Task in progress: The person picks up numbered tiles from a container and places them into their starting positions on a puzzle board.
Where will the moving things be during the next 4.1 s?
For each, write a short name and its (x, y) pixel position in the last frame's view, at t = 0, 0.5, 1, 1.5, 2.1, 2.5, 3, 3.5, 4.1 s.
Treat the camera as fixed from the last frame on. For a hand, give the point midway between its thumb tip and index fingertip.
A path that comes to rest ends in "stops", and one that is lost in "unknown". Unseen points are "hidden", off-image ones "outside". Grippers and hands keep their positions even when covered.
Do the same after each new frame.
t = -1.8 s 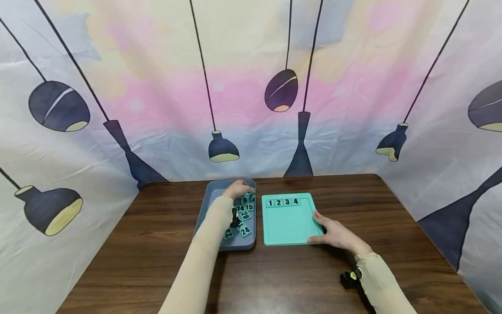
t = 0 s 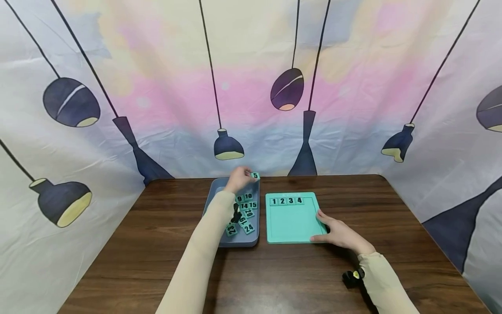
teal number 5 tile: (256, 176) (282, 173) (304, 185) (306, 195) (305, 197) (304, 197) (308, 200) stops
left hand: (249, 176) (277, 174) (299, 185) (303, 196) (300, 200) (299, 201) (302, 201) (298, 196) (244, 168)

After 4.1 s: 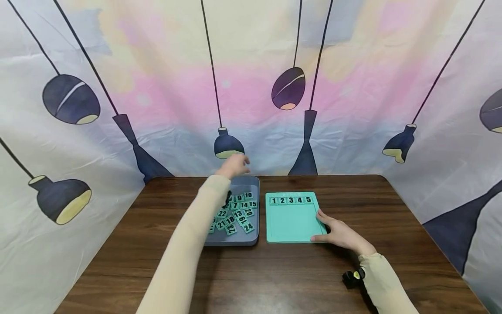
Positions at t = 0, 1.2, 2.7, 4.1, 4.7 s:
teal number 6 tile: hidden (218, 203) (245, 188) (282, 208) (275, 207)
left hand: (244, 167) (208, 204) (240, 183) (278, 203) (271, 202)

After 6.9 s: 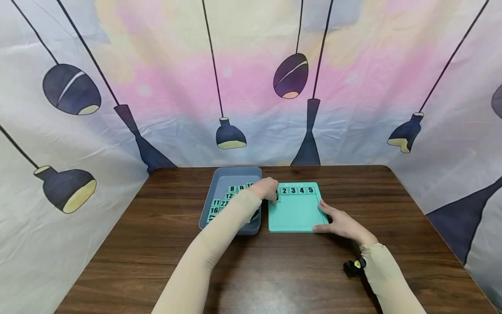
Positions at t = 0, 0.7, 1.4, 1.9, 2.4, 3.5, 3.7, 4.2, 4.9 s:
teal number 7 tile: hidden (238, 196) (238, 196) (236, 196) (235, 196) (226, 198) (226, 199) (228, 194) (243, 174)
left hand: (270, 199) (258, 175) (234, 188) (232, 196) (231, 198) (218, 199) (220, 199) (222, 196) (239, 176)

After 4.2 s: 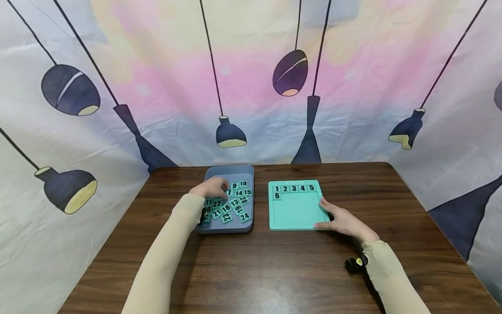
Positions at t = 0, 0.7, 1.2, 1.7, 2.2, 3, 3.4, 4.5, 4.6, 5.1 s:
teal number 7 tile: (229, 193) (244, 173) (285, 170) (290, 186) (284, 192) (284, 195) stops
left hand: (222, 194) (240, 175) (280, 171) (289, 187) (282, 193) (281, 196) (280, 196) (281, 196) (282, 193) (271, 174)

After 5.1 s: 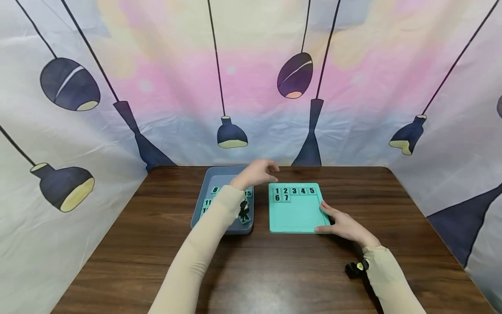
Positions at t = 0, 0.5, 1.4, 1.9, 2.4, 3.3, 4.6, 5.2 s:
teal number 8 tile: (215, 189) (215, 189) (216, 189) (217, 188) (227, 186) (234, 177) (296, 185) (295, 196)
left hand: (272, 176) (230, 166) (210, 185) (213, 188) (221, 186) (230, 177) (293, 186) (292, 198)

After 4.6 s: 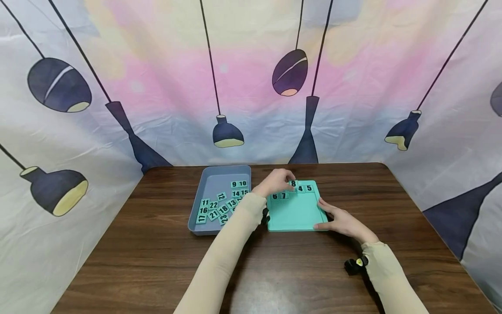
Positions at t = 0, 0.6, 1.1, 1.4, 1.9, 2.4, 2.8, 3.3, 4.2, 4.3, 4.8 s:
teal number 8 tile: (293, 183) (292, 194) stops
left hand: (290, 184) (289, 196) (290, 196) (289, 196) (288, 197) (287, 195) (290, 196) (290, 195) (254, 161) (248, 161) (231, 171)

